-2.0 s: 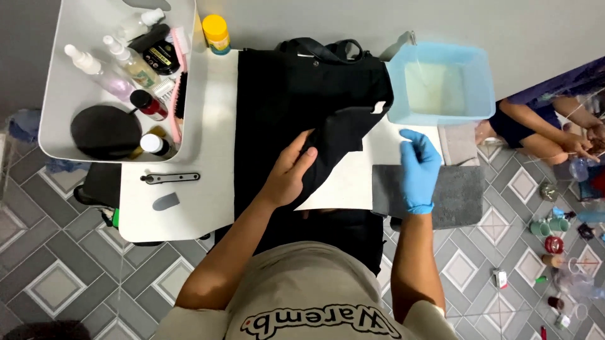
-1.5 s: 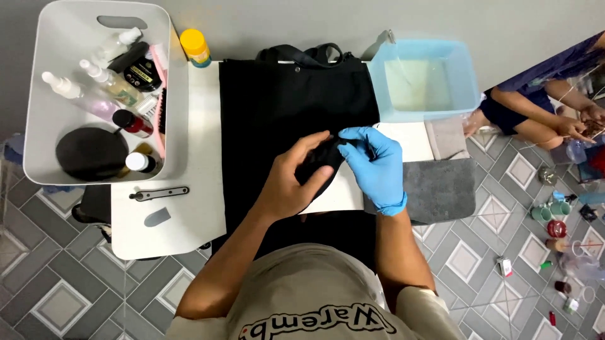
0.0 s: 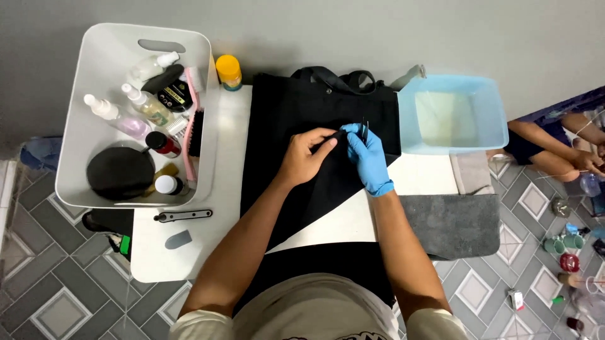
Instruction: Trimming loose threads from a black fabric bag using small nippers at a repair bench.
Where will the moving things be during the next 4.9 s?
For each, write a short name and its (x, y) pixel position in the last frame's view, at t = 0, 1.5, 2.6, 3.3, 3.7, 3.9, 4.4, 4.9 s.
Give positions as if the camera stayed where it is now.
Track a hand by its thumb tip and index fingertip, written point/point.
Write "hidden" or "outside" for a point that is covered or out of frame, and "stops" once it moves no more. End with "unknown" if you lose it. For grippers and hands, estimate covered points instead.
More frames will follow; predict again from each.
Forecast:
small black thread nippers: (365, 133) (340, 136) (341, 136) (341, 136) (343, 138) (342, 138) (342, 137) (348, 134)
left hand: (335, 139)/(339, 132) (325, 133)/(325, 129) (326, 135)/(326, 131) (326, 135)/(326, 130) (327, 136)/(327, 132) (325, 135)/(327, 130) (325, 136)/(326, 132) (325, 131)/(327, 121)
right hand: (348, 133)/(342, 129) (330, 138)/(333, 120) (333, 137)/(335, 122) (334, 138)/(336, 125) (332, 139)/(335, 125) (331, 140)/(334, 126) (335, 139)/(336, 126) (340, 135)/(343, 120)

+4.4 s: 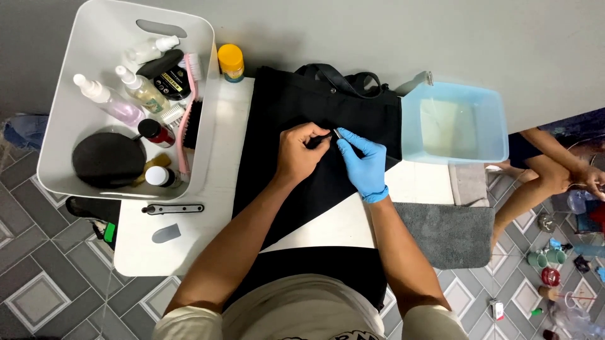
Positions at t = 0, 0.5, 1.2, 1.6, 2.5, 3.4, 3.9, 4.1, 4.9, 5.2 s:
left hand: (326, 137)/(328, 133) (328, 132)/(330, 122) (332, 131)/(337, 123) stops

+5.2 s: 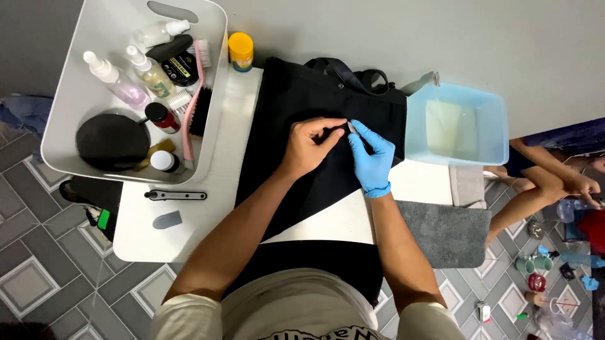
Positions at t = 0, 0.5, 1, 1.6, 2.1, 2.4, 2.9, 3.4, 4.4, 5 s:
small black thread nippers: (356, 133) (353, 137) (353, 137) (354, 137) (355, 136) (355, 135) (362, 132) (365, 131) (362, 128) (377, 163)
left hand: (340, 130)/(346, 118) (336, 129)/(337, 124) (337, 129)/(336, 126) (337, 129)/(336, 129) (336, 127)/(337, 126) (337, 127)/(337, 124) (338, 123)/(342, 117) (334, 122)/(343, 118) (333, 121)/(338, 114) (347, 157)/(362, 152)
right hand: (348, 135)/(353, 121) (344, 137)/(351, 122) (345, 137)/(350, 124) (344, 137)/(350, 124) (347, 136)/(352, 124) (348, 136)/(352, 123) (354, 133)/(361, 119) (357, 131)/(363, 118) (351, 131)/(361, 115) (424, 135)/(441, 114)

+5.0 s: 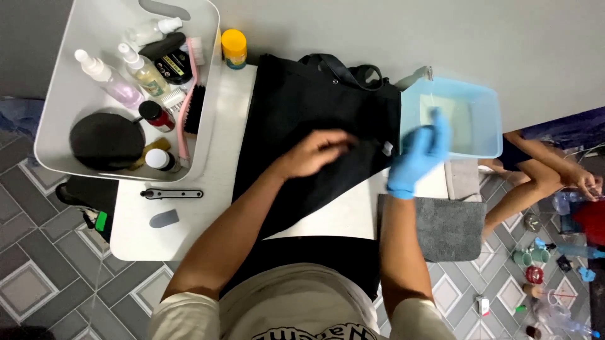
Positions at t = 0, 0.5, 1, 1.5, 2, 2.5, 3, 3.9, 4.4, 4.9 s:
black fabric tote bag: (312, 137) (323, 157) stops
small black thread nippers: (371, 156) (383, 184) (404, 179) (394, 178) (394, 177) (376, 177) (364, 183) (317, 197) (220, 218) (195, 212)
left hand: (342, 152)/(357, 146) (365, 208)/(377, 175) (352, 150)/(345, 111) (314, 248)/(322, 208) (341, 294)/(345, 247) outside (288, 289)/(343, 299) (130, 232)/(124, 220) (106, 233)/(107, 220) (108, 226)/(102, 216)
right hand: (418, 128)/(435, 107) (378, 191)/(382, 174) (405, 185)/(400, 176) (391, 186)/(390, 177) (389, 186)/(388, 176) (369, 189)/(369, 172) (360, 189)/(360, 175) (313, 213)/(305, 197) (212, 239)/(199, 219) (188, 226)/(178, 213)

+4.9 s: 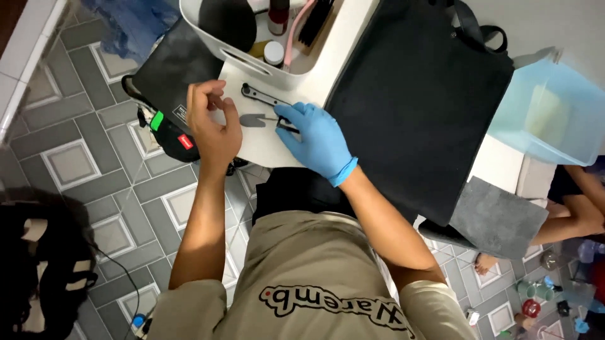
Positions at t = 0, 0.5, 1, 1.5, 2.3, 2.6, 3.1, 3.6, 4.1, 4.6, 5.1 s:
small black thread nippers: (282, 122) (264, 129) stops
dark gray cloth: (496, 218) (496, 218) (496, 218) (487, 217) (504, 227) (511, 211) (506, 201) stops
light blue plastic tub: (550, 113) (550, 113) (550, 113) (550, 113) (550, 113) (550, 113) (565, 115) (552, 113) (557, 113) (557, 119) (555, 119)
left hand: (222, 99)/(224, 85) (228, 97)/(230, 84) (232, 97)/(232, 85) (324, 158)/(319, 152) (499, 176)/(490, 174) (501, 152)/(505, 150) (536, 145)/(552, 145) (520, 133)/(527, 137) (527, 135)/(524, 142) (533, 140)/(525, 149) (535, 152)/(571, 137)
right hand: (282, 129)/(277, 113) (275, 132)/(273, 114) (491, 182)/(512, 169) (542, 230)/(553, 226) (573, 247)/(568, 251) outside (522, 186)/(534, 178) (498, 178)/(518, 168) (499, 175)/(521, 161) stops

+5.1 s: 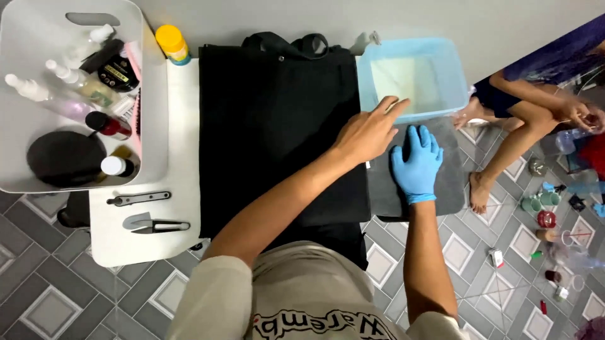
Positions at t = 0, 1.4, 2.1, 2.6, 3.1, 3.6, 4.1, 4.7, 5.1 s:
black fabric tote bag: (282, 137) (275, 143) (271, 151) (279, 146) (278, 145) (280, 144) (280, 145) (277, 147) (272, 138)
left hand: (391, 128)/(410, 102) (196, 62)/(182, 46) (209, 69)/(209, 65) (182, 64)/(192, 61) (178, 64)/(189, 63) (179, 65)/(183, 57) (181, 65)/(186, 59) (191, 64)/(180, 53) (329, 112)/(312, 61)
right hand: (397, 147)/(411, 127) (268, 66)/(273, 81) (254, 83)/(263, 102) (274, 90)/(273, 99) (363, 46)/(367, 20) (364, 49)/(353, 33) (360, 49)/(345, 40) (347, 52)/(334, 44) (344, 51)/(336, 47)

